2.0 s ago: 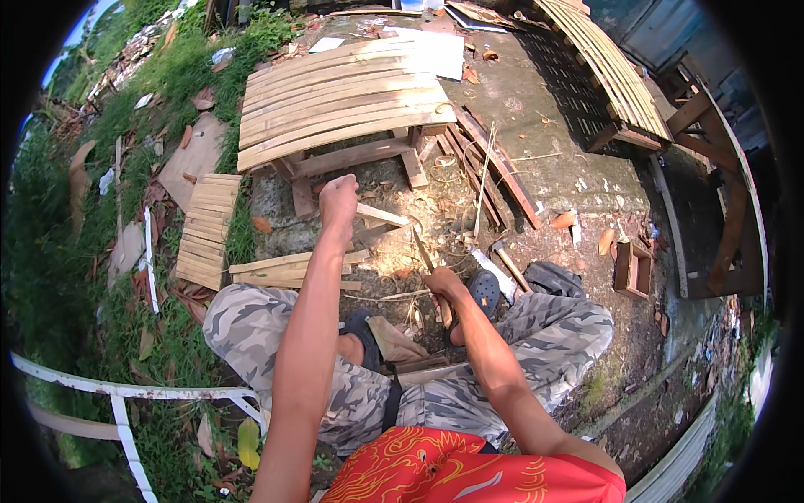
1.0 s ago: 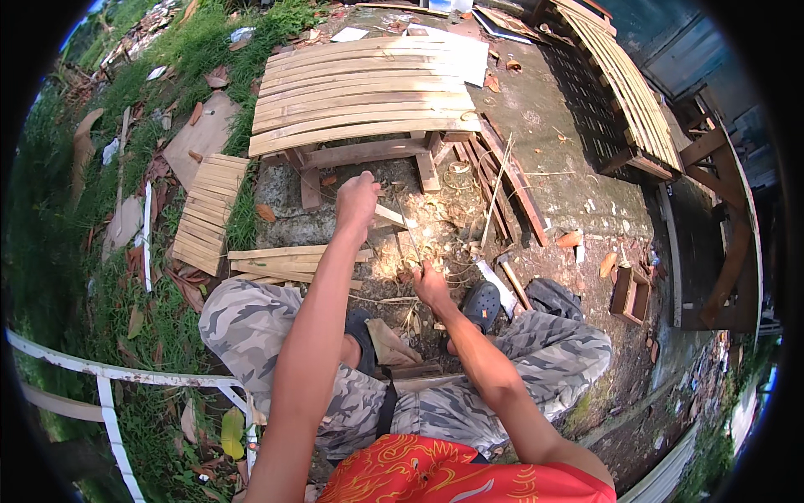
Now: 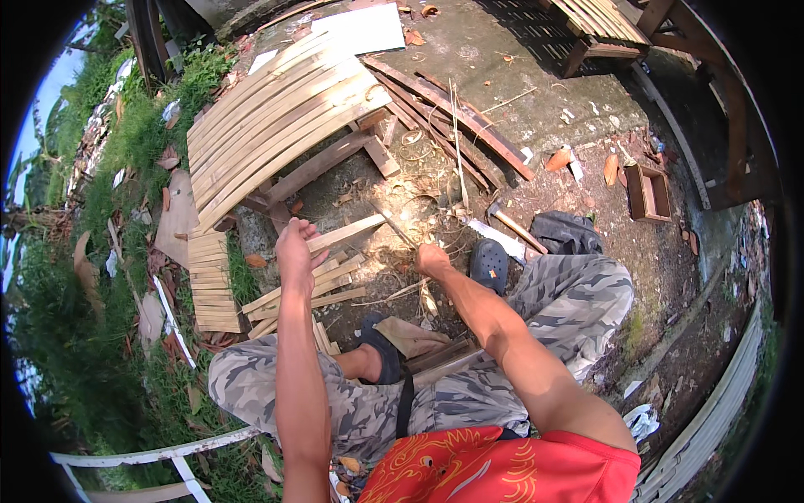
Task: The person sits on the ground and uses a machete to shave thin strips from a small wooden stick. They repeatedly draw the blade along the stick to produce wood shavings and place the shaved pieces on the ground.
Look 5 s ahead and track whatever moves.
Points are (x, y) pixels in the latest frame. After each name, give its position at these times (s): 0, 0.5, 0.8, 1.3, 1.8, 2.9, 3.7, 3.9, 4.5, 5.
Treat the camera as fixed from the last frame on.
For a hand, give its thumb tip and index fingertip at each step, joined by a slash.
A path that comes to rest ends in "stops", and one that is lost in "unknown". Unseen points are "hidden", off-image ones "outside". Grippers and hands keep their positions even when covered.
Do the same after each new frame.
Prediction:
machete: (402, 233) (401, 233) (397, 242) (380, 248) (395, 237) (395, 237) (401, 237) (397, 234) (398, 234) (355, 244)
short bamboo stick: (343, 233) (353, 229) (359, 249) (329, 255) (343, 230) (344, 236) (344, 239) stops
left hand: (294, 218)/(308, 222) (316, 193)/(335, 192) (332, 202)/(353, 215) (290, 218)/(316, 229) (300, 204)/(317, 216) (320, 214)/(323, 219) (316, 228)/(315, 226) (313, 231)/(312, 229) (314, 239)/(311, 236) (314, 240)/(310, 235)
right hand: (411, 260)/(420, 253) (405, 265)/(418, 267) (405, 274)/(418, 286) (404, 279)/(413, 278) (404, 272)/(410, 270) (404, 263)/(416, 264) (415, 268)/(428, 265) (410, 269)/(425, 274) (419, 263)/(426, 264) (398, 268)/(404, 262)

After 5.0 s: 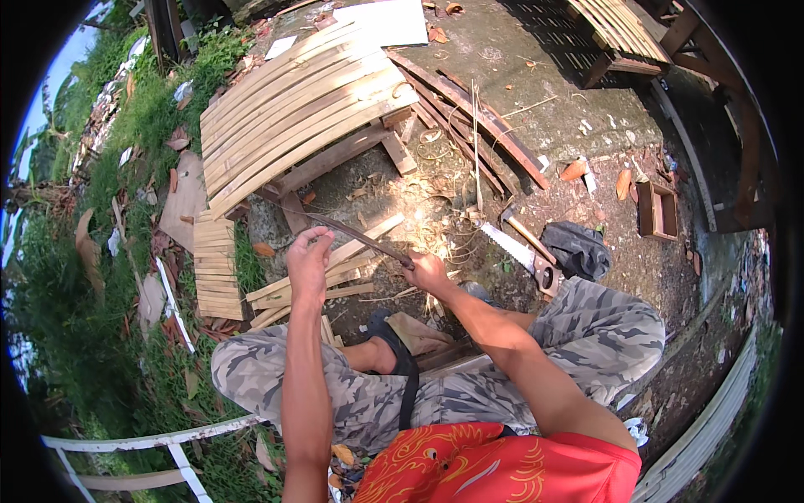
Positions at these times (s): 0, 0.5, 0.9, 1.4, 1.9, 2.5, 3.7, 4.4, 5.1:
machete: (367, 240) (375, 235) (412, 234) (384, 241) (410, 226) (387, 219) (409, 224) (406, 220) (381, 237)
short bamboo stick: (359, 243) (360, 244) (358, 248) (360, 248) (363, 237) (347, 228) (356, 237) stops
left hand: (329, 236)/(325, 231) (325, 238)/(322, 232) (324, 244)/(320, 236) (325, 249)/(320, 239) (336, 231)/(331, 224) (319, 216)/(313, 208) (323, 246)/(317, 231) (312, 253)/(307, 240) (307, 242)/(303, 232)
right hand: (408, 267)/(415, 262) (405, 266)/(411, 264) (424, 265)/(432, 271) (414, 268)/(418, 266) (423, 260)/(425, 259) (402, 254)/(404, 258) (418, 261)/(417, 267) (411, 258)/(413, 262) (407, 267)/(414, 264)

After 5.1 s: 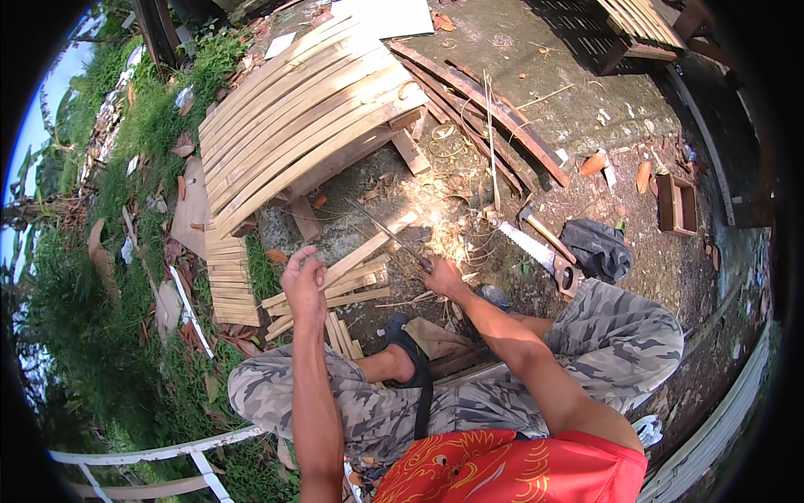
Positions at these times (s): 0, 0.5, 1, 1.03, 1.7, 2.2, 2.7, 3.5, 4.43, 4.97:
machete: (396, 240) (421, 241) (430, 236) (429, 233) (428, 231) (429, 235) (432, 241) (428, 217) (409, 213) (419, 214)
short bamboo stick: (366, 249) (372, 227) (372, 225) (373, 226) (377, 228) (373, 233) (372, 239) (370, 249) (365, 240) (362, 239)
left hand: (318, 258)/(313, 247) (340, 198)/(337, 192) (348, 197)/(344, 187) (351, 198)/(346, 188) (360, 202)/(355, 190) (355, 210)/(350, 196) (349, 220)/(346, 208) (344, 238)/(339, 222) (340, 223)/(337, 213) (339, 229)/(335, 217)
right hand: (424, 271)/(431, 266) (425, 267)/(435, 266) (438, 261)/(442, 265) (442, 267)/(446, 272) (436, 266)/(447, 273) (445, 273)/(446, 279) (441, 281)/(447, 285) (436, 268)/(437, 267) (434, 255)/(438, 259) (439, 252)/(439, 258)

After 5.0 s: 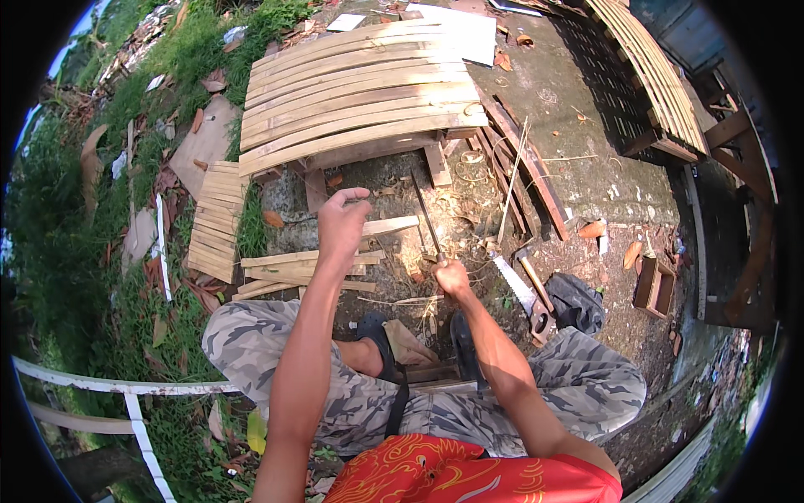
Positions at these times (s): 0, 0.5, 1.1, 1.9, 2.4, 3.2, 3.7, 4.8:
machete: (428, 224) (428, 227) (440, 211) (426, 258) (428, 236) (426, 245) (433, 224) (511, 99)
short bamboo stick: (386, 225) (394, 229) (387, 238) (392, 242) (401, 229) (391, 233) (392, 232) (347, 217)
left hand: (369, 208)/(366, 195) (382, 213)/(381, 199) (366, 225)/(365, 212) (373, 222)/(373, 207) (388, 208)/(386, 195) (369, 226)/(371, 214) (373, 223)/(375, 211) (304, 144)/(312, 149)
right hand: (436, 265)/(434, 270) (430, 276)/(436, 282) (435, 257)/(436, 259) (434, 297)/(439, 301) (429, 277)/(427, 283) (434, 278)/(436, 285) (429, 266)/(429, 271) (471, 113)/(477, 126)

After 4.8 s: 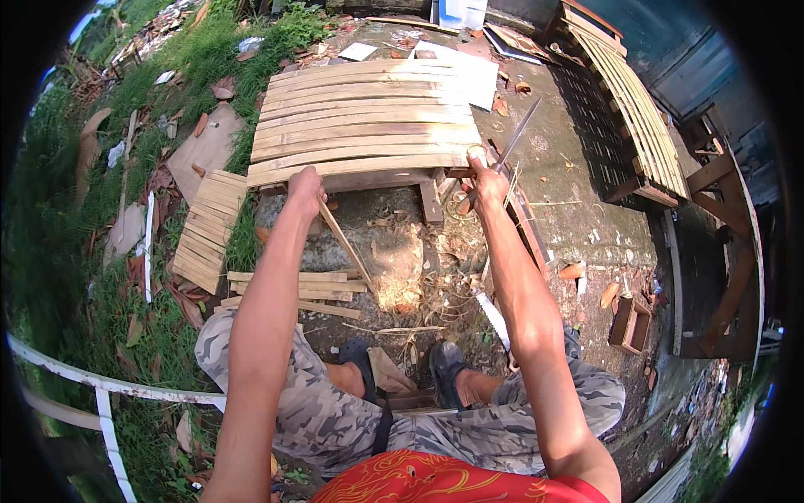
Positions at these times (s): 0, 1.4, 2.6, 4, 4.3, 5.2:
machete: (509, 145) (467, 279) (399, 286) (396, 273) (402, 285) (402, 291)
short bamboo stick: (344, 241) (386, 250) (364, 265) (359, 270) stops
small bench with bamboo slat top: (364, 121) (369, 104) stops
left hand: (312, 165)/(319, 172) (368, 179)/(374, 190) (337, 221)/(340, 227) (326, 242)/(323, 238) (326, 251)/(322, 247) (312, 259)/(307, 249)
right hand: (471, 155)/(475, 168) (442, 305)/(442, 314) (397, 317)/(405, 324) (400, 312)/(403, 320) (410, 318)/(418, 322) (402, 327)/(400, 334)

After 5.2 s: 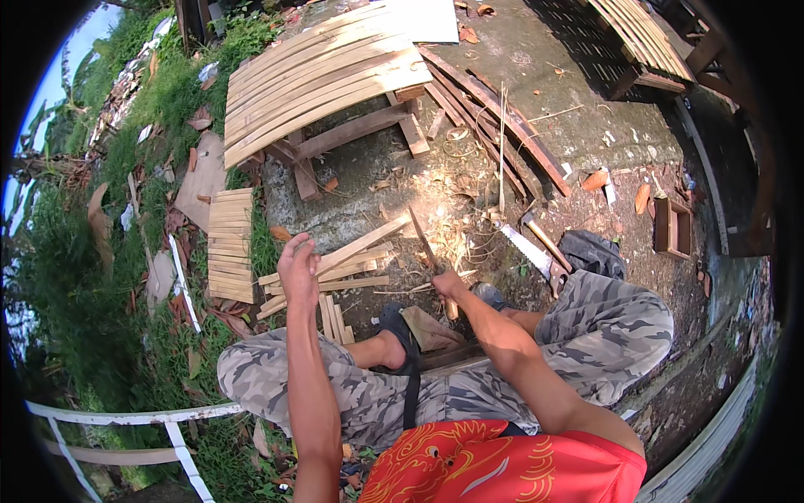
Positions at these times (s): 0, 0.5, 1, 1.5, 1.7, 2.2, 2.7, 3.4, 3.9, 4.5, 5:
machete: (425, 245) (377, 246) (358, 251) (364, 247) (389, 238) (362, 250) (341, 248) (377, 247) (347, 254) (411, 241) (405, 235)
left hand: (311, 242)/(306, 234) (293, 248)/(294, 243) (303, 244)/(300, 238) (307, 238)/(304, 232) (306, 232)/(302, 227) (289, 243)/(286, 238) (308, 231)/(302, 226) (304, 240)/(296, 237) (311, 238)/(303, 235) stops
right hand: (434, 281)/(435, 289) (406, 277)/(413, 273) (399, 277)/(402, 272) (402, 272)/(407, 270) (410, 269)/(417, 270) (389, 281)/(396, 281) (386, 279)/(393, 277) (404, 281)/(410, 275) (398, 278)/(401, 269) (426, 266)/(431, 267) (426, 267)/(433, 269)

